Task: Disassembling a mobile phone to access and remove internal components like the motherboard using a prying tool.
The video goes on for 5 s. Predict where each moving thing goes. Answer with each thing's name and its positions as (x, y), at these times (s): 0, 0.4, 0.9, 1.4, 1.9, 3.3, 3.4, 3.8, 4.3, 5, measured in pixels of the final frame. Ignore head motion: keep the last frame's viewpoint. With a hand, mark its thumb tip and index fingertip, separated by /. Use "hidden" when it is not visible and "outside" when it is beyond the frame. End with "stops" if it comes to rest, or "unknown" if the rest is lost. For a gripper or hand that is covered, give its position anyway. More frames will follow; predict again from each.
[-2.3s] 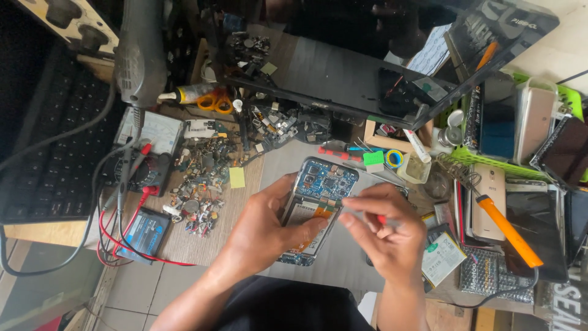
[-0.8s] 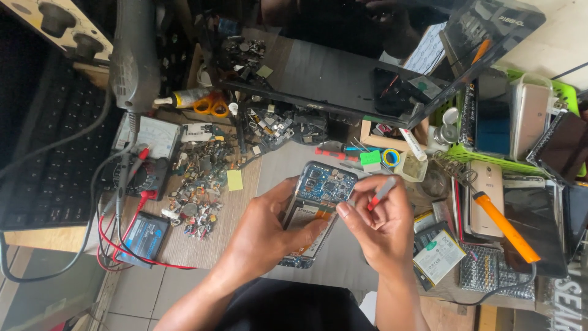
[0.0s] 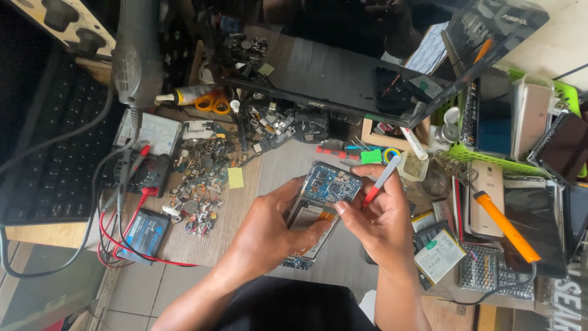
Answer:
right hand: (339, 204)/(353, 175) (338, 205)/(352, 175) (338, 204)/(352, 173) (336, 207)/(352, 176) (336, 205)/(349, 177) (338, 210)/(345, 170) (337, 209)/(346, 170) (339, 212)/(343, 169) (341, 207)/(339, 168) (338, 202)/(346, 162)

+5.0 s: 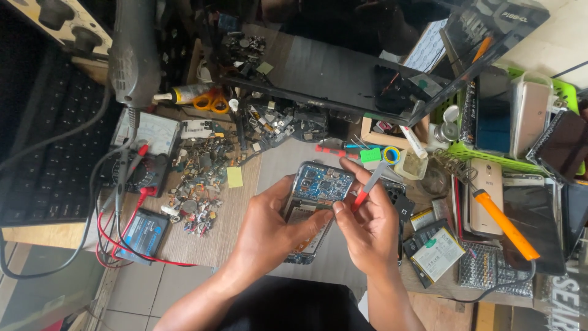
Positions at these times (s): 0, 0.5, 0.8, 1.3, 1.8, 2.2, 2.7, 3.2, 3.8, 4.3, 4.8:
opened smartphone with blue motherboard: (312, 211) (311, 211) (308, 212) (304, 212) (313, 222) (311, 230) (302, 215) (304, 211) (309, 211) stops
metal tweezers with red grip: (363, 195) (364, 199) (360, 206) (359, 211) (369, 224) (364, 237) (357, 234) (358, 215) (361, 211) stops
left hand: (328, 212)/(321, 197) (328, 207)/(320, 202) (324, 212)/(318, 198) (321, 215)/(311, 199) (329, 232)/(306, 222) (328, 239)/(306, 222) (321, 225)/(291, 217) (320, 208)/(309, 191) (323, 216)/(309, 199) stops
right hand: (338, 201)/(345, 161) (338, 206)/(346, 163) (334, 218)/(343, 168) (330, 222)/(339, 174) (340, 230)/(346, 195) (341, 234)/(336, 208) (330, 230)/(330, 204) (330, 215)/(333, 191) (331, 210)/(338, 188) (334, 216)/(340, 188) (334, 213)/(339, 188)

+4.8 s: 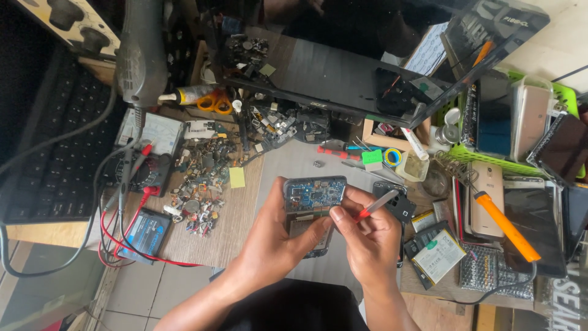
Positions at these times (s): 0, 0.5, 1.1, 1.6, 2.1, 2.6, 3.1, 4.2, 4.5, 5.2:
opened smartphone with blue motherboard: (312, 212) (313, 214) (312, 213) (313, 213) (311, 213) (308, 219) (312, 238) (309, 204) (308, 213) (307, 219)
metal tweezers with red grip: (366, 212) (366, 207) (363, 206) (363, 208) (363, 219) (362, 229) (363, 235) (359, 215) (357, 217) (358, 222)
left hand: (327, 219)/(314, 198) (329, 217)/(317, 193) (324, 210)/(316, 193) (324, 212)/(311, 203) (323, 218)/(306, 210) (323, 229)/(301, 215) (324, 241)/(306, 229) (325, 208)/(311, 200) (324, 217)/(309, 207) (325, 219)/(312, 214)
right hand: (337, 214)/(341, 188) (339, 212)/(342, 190) (339, 212)/(343, 191) (336, 212)/(340, 191) (338, 221)/(340, 198) (330, 229)/(333, 228) (332, 234)/(331, 222) (327, 209)/(329, 200) (325, 212)/(327, 200) (326, 215)/(327, 204)

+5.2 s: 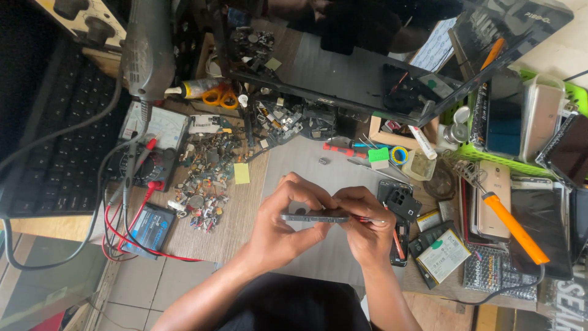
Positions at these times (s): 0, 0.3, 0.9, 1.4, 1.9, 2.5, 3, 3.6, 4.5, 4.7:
opened smartphone with blue motherboard: (314, 217) (315, 219) (317, 220) (318, 222) (317, 226) (316, 222) (312, 232) (314, 247) (313, 246) (312, 236)
metal tweezers with red grip: (366, 221) (367, 221) (369, 222) (370, 224) (369, 224) (367, 239) (366, 243) (369, 245) stops
left hand: (334, 217)/(321, 212) (331, 220)/(317, 216) (333, 224)/(320, 215) (333, 225)/(321, 216) (342, 226)/(326, 217) (337, 232)/(324, 214) (331, 238)/(321, 224) (322, 255)/(321, 236) (329, 252)/(323, 236) (335, 240)/(322, 228)
right hand: (333, 213)/(334, 202) (337, 216)/(338, 207) (341, 218)/(341, 207) (341, 220)/(342, 208) (339, 220)/(340, 206) (339, 224)/(344, 210) (338, 230)/(339, 216) (341, 223)/(339, 220) (342, 232)/(339, 221) (339, 235)/(340, 222)

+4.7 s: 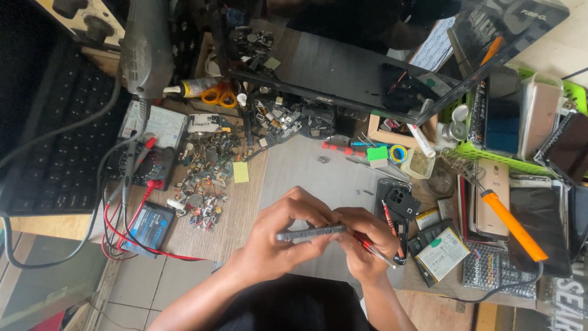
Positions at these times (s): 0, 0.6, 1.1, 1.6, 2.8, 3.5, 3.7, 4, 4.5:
opened smartphone with blue motherboard: (311, 234) (321, 238) (320, 228) (323, 226) (324, 233) (317, 218) (312, 205) (317, 205) (325, 211)
metal tweezers with red grip: (367, 246) (371, 234) (372, 234) (378, 235) (372, 230) (365, 222) (367, 222) (368, 215) (378, 210)
left hand: (333, 236)/(320, 225) (328, 243)/(325, 229) (329, 233)/(328, 218) (325, 231)/(324, 216) (324, 236)/(325, 223) (324, 221)/(317, 212) (320, 204)/(307, 193) (325, 208)/(338, 185) (334, 224)/(334, 194)
right hand: (338, 233)/(339, 220) (342, 233)/(342, 226) (345, 232)/(343, 220) (345, 225)/(349, 211) (346, 224)/(343, 209) (340, 214)/(333, 205) (335, 217)/(340, 190) (339, 212)/(344, 187) (347, 206)/(351, 193)

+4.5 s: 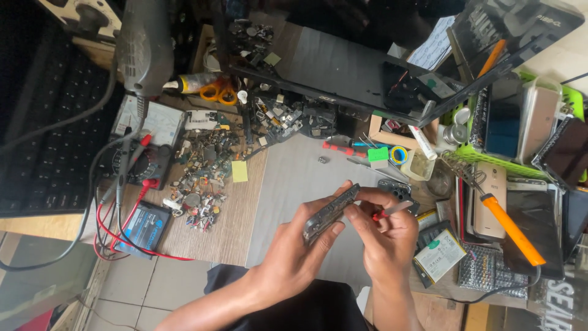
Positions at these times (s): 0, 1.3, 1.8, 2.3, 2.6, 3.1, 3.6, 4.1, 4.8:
opened smartphone with blue motherboard: (329, 215) (309, 221) (305, 224) (307, 229) (307, 231) (306, 232) (313, 231) (320, 232) (329, 177)
metal tweezers with red grip: (381, 214) (444, 217) (400, 242) (396, 245) (388, 248) (426, 245) (381, 238) (380, 230) (393, 171)
left hand: (338, 230)/(339, 198) (326, 223)/(337, 204) (327, 229)/(336, 214) (332, 236)/(340, 218) (335, 240)/(340, 222) (332, 238)/(339, 229) (324, 241)/(333, 215) (328, 242)/(337, 220) (342, 175)/(336, 190)
right hand: (350, 209)/(354, 197) (475, 216)/(425, 202) (383, 240)/(394, 233) (377, 245)/(389, 239) (377, 248)/(389, 246) (420, 242)/(409, 231) (339, 245)/(348, 223) (342, 235)/(350, 221) (350, 174)/(358, 165)

